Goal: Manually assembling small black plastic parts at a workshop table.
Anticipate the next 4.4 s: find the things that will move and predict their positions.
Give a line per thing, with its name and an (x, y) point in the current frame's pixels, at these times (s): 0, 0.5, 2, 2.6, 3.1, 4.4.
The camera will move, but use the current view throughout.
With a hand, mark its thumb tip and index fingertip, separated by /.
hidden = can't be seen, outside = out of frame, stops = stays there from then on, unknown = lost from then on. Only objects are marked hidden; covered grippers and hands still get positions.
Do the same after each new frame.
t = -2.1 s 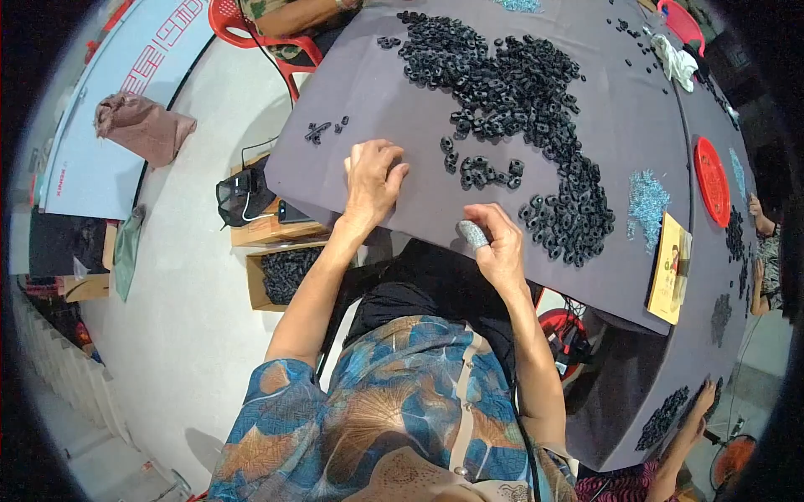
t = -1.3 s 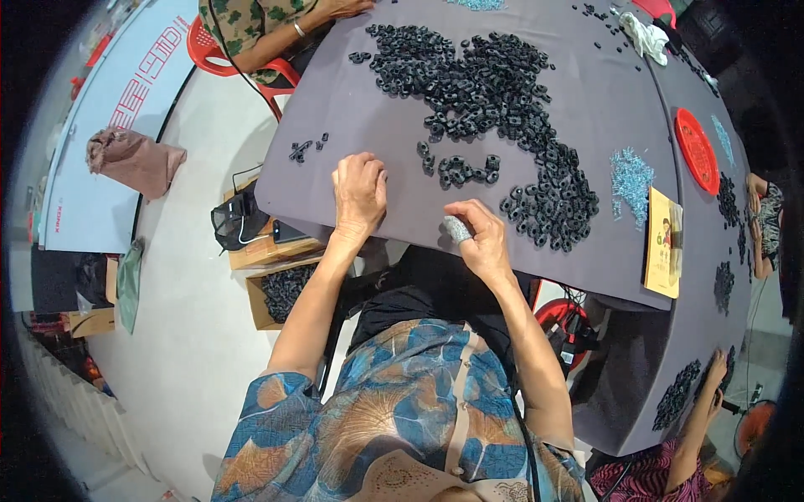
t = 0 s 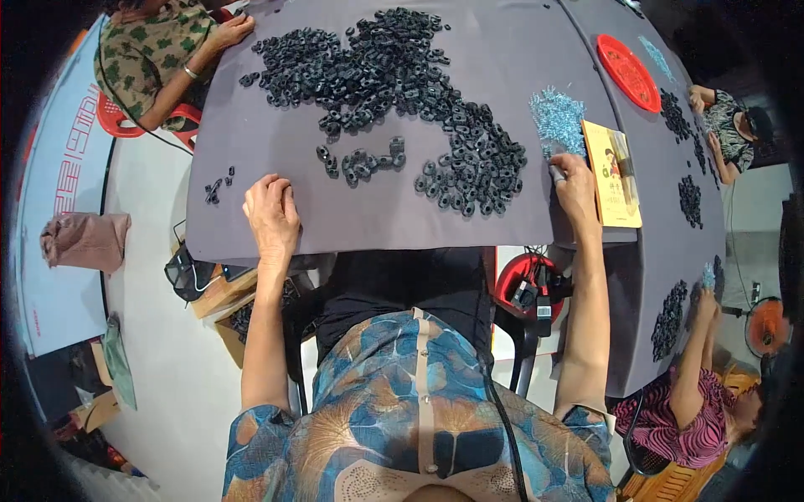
left hand: (288, 190)/(287, 182) (290, 188)/(289, 180) (285, 190)/(285, 180) (284, 192)/(281, 182) (287, 193)/(276, 178) (350, 140)/(343, 131)
right hand: (567, 175)/(557, 159) (569, 170)/(565, 164) (398, 214)/(387, 202) (391, 213)/(385, 203) stops

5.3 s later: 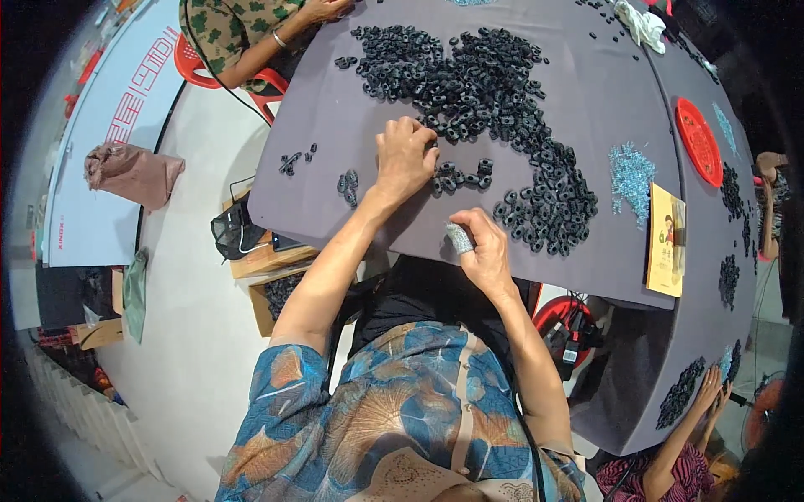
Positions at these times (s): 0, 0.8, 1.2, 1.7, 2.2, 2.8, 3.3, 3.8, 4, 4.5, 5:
left hand: (435, 152)/(433, 139) (440, 126)/(442, 119) (460, 133)/(462, 126) (455, 139)/(452, 128) (400, 149)/(401, 137) (395, 159)/(399, 148) (401, 160)/(406, 154) (404, 158)/(407, 154) (400, 154)/(405, 153) (412, 154)/(408, 150) (411, 162)/(410, 159)

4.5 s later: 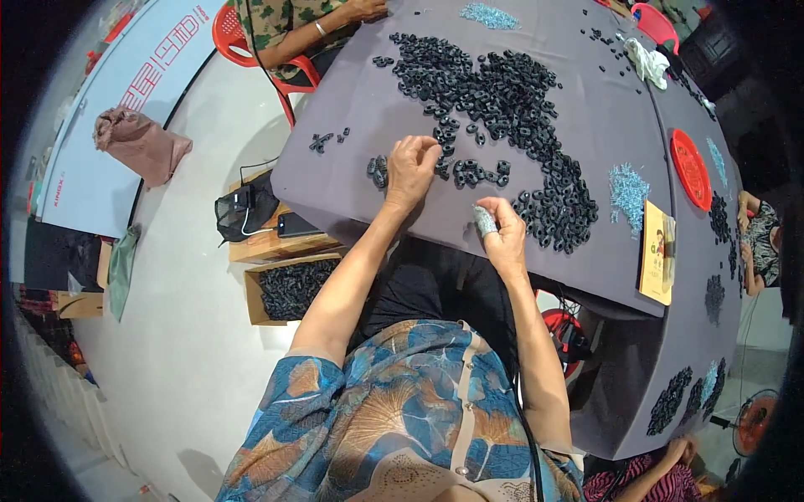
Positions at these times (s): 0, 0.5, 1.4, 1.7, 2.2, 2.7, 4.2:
left hand: (436, 150)/(432, 147) (435, 157)/(434, 154) (440, 157)/(437, 155) (445, 157)/(439, 153) (465, 135)/(470, 125) (446, 129)/(445, 121) (448, 129)/(444, 124)

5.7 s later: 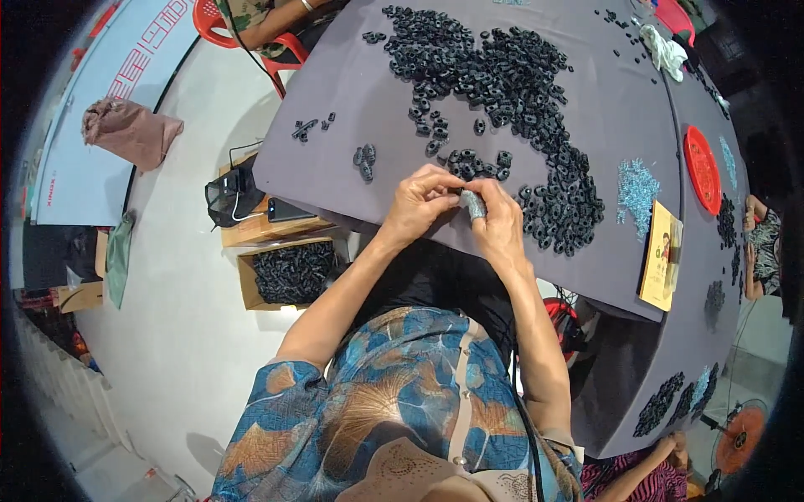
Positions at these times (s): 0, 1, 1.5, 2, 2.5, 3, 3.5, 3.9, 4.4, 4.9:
small black oval plastic part: (452, 192) (439, 177) (444, 173) (448, 176) stops
left hand: (456, 197)/(461, 183) (434, 177)/(442, 168) (435, 172)/(440, 166) (442, 177)/(446, 167) (437, 173)/(445, 159) (446, 174)/(454, 165) (449, 175)/(457, 169) (448, 173)/(455, 167) (444, 173)/(450, 164) (441, 173)/(447, 164)
right hand: (481, 203)/(474, 183) (450, 185)/(449, 182) (448, 119)/(448, 112) (447, 114)/(447, 104) (478, 188)/(472, 173) (462, 200)/(467, 179) (464, 194)/(463, 183) (463, 195)/(456, 192) (461, 195)/(450, 194) (458, 193)/(447, 194)

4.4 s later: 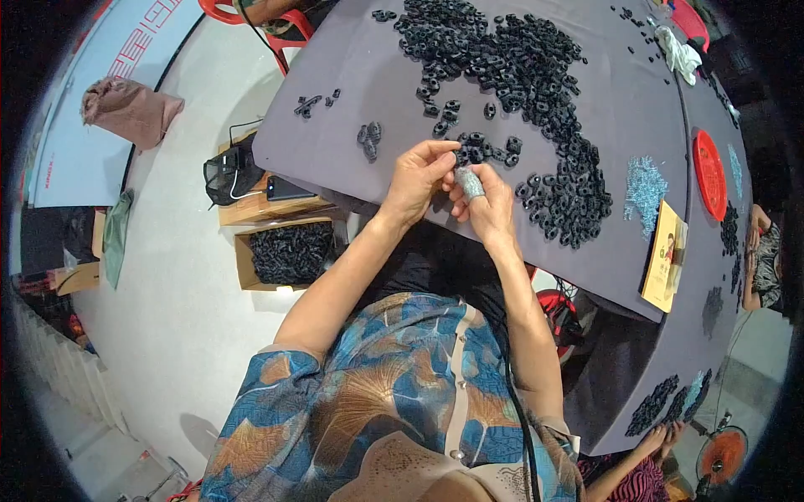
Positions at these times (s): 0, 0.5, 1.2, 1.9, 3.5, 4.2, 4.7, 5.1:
small black oval plastic part: (460, 158) (459, 158) (460, 159) (460, 168) (383, 136) hidden hidden hidden
left hand: (452, 155)/(459, 147) (449, 155)/(456, 146) (453, 162)/(456, 149) (452, 162)/(454, 141) (391, 137)/(392, 126) unknown
right hand: (468, 179)/(457, 178) (465, 177)/(454, 177) (467, 175)/(460, 177) (450, 181)/(460, 155) (507, 233)/(507, 218) (621, 222)/(625, 219) (622, 230)/(625, 227) (621, 222)/(623, 216)

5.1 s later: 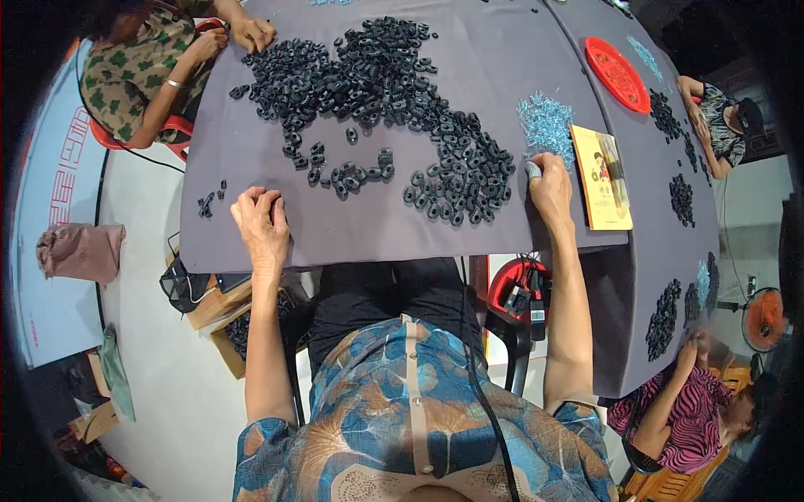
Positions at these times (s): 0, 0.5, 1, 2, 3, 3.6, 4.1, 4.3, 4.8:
pinch of tiny light blue pins: hidden (537, 162) (545, 164) (539, 191) stops
left hand: (278, 202)/(276, 193) (278, 200)/(275, 191) (286, 199)/(275, 189) (535, 193)/(536, 192) (530, 191)/(535, 190) (532, 190)/(533, 191) (531, 193)/(534, 192) stops
right hand: (538, 168)/(538, 161) (545, 175)/(542, 163) (556, 173)/(550, 163) (542, 200)/(540, 190) (540, 204)/(546, 190) (549, 214)/(548, 196) (539, 204)/(539, 187) (535, 206)/(536, 191) (539, 198)/(545, 183)

